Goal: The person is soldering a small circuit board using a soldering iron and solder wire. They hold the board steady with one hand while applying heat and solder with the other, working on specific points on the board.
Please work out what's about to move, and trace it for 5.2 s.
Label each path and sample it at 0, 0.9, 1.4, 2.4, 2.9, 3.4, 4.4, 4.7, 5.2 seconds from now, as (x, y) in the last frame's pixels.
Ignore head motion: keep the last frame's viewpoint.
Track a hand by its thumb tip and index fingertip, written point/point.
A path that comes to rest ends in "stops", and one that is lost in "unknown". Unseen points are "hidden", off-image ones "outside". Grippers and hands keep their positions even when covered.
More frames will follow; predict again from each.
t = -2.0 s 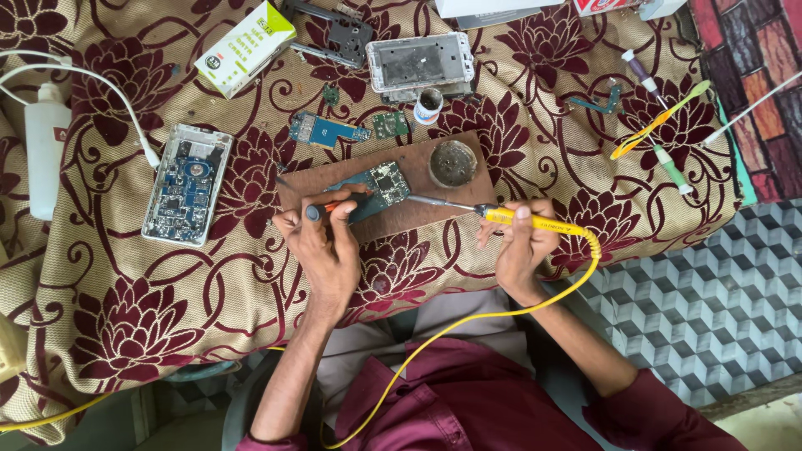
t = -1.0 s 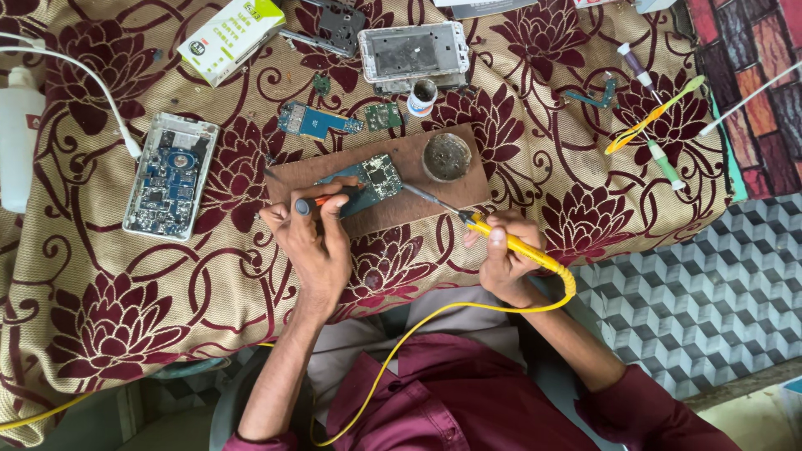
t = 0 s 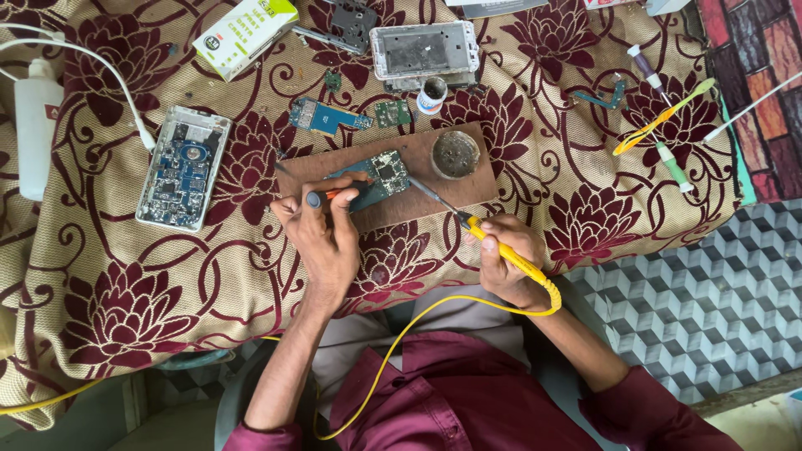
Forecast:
yellow soldering iron: (486, 236) (485, 236) (500, 213) (551, 164) (544, 154) (534, 153) (547, 139) stops
left hand: (341, 190)/(353, 192) (342, 189)/(352, 190) (339, 193)/(347, 188) stops
right hand: (485, 234)/(491, 225) (486, 236)/(493, 236) (519, 214)/(497, 199) (579, 157)/(553, 165) (561, 140)/(538, 158) (548, 139)/(528, 158) (550, 125)/(531, 142) (552, 129)/(533, 142) (565, 136)/(542, 145)

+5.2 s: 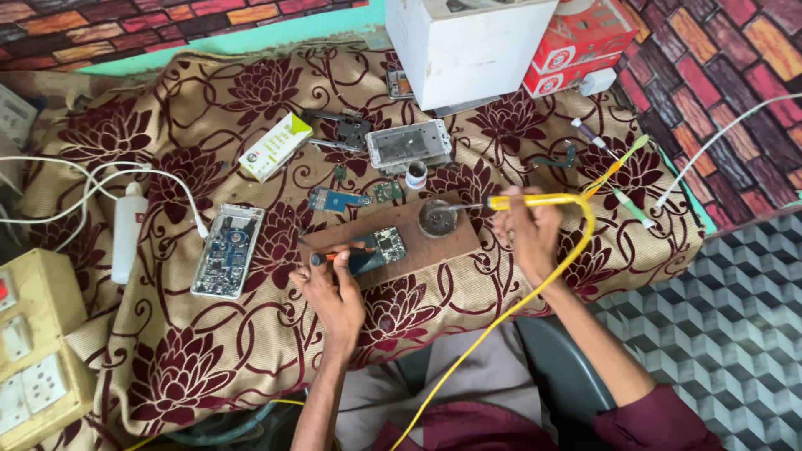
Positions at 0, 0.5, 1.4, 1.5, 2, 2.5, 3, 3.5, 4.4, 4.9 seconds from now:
yellow soldering iron: (505, 202) (496, 246) (481, 259) (481, 260) (474, 258) (470, 254) (451, 232) (452, 235) (482, 255) (490, 275)
right hand: (515, 192)/(502, 203) (515, 238)/(495, 241) (493, 252)/(479, 254) (494, 253)/(480, 251) (487, 253)/(474, 250) (478, 245)/(470, 248) (442, 219)/(452, 242) (446, 230)/(455, 243) (506, 250)/(488, 251) (508, 272)/(503, 266)

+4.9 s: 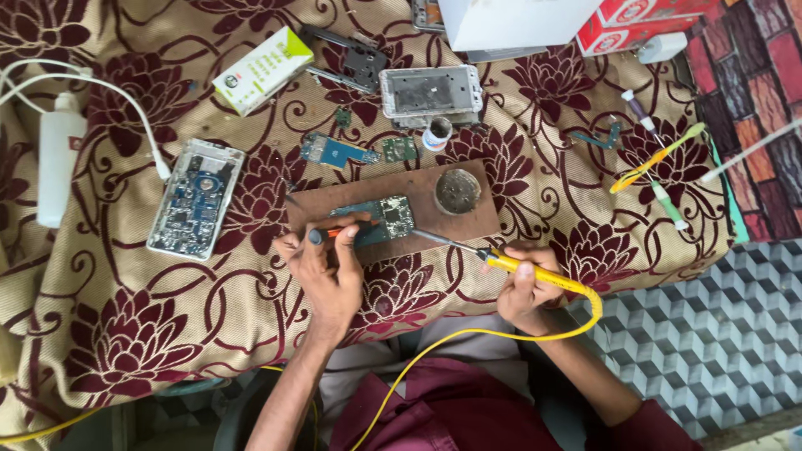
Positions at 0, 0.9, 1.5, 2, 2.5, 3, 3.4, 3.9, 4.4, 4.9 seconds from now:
left hand: (347, 229)/(353, 231) (347, 229)/(351, 231) (348, 229)/(353, 233) (346, 229)/(354, 228) (345, 230)/(351, 227) (345, 230)/(353, 225) (344, 231)/(328, 210) (345, 227)/(352, 226) stops

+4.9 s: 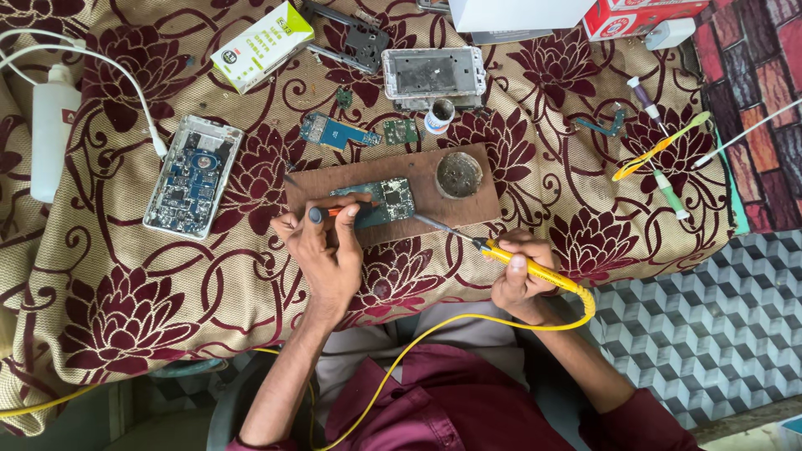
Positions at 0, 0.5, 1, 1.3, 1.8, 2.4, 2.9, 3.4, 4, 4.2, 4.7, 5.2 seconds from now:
left hand: (346, 208)/(352, 207) (345, 208)/(341, 193) (348, 209)/(353, 209) stops
right hand: (515, 256)/(512, 245) (511, 252)/(508, 241) (517, 256)/(512, 246) (513, 256)/(509, 243) (511, 251)/(502, 240) (509, 243)/(495, 233) (508, 243)/(495, 233) (513, 247)/(504, 239) (510, 253)/(501, 243) (510, 249)/(504, 242) (509, 259)/(506, 246) (518, 258)/(509, 238)

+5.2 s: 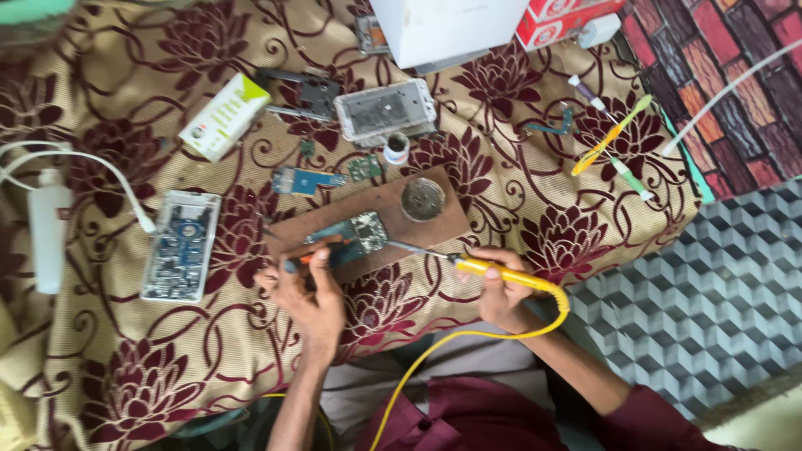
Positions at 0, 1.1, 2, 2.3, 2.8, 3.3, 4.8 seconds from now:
yellow soldering iron: (474, 266) (478, 252) (471, 254) (465, 255) (461, 265) stops
right hand: (487, 271)/(478, 253) (482, 254)/(480, 245) (476, 257)/(477, 249) (471, 258)/(470, 250) (465, 269)/(470, 256) (465, 278)/(472, 263) (460, 273)/(469, 256)

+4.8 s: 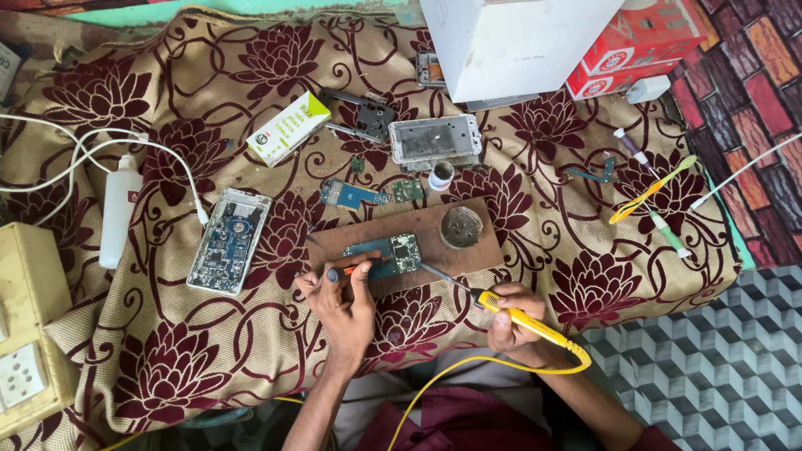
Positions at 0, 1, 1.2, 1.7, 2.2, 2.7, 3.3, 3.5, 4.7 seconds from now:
yellow soldering iron: (496, 304) (537, 234) (533, 232) (536, 237) (536, 229) (543, 216) (535, 209) stops
right hand: (498, 311)/(509, 296) (558, 226)/(550, 233) (545, 226)/(543, 233) (547, 224)/(539, 237) (544, 219)/(539, 231) (551, 206)/(543, 216) (539, 196)/(532, 209) (536, 199)/(529, 214) (545, 199)/(538, 213)

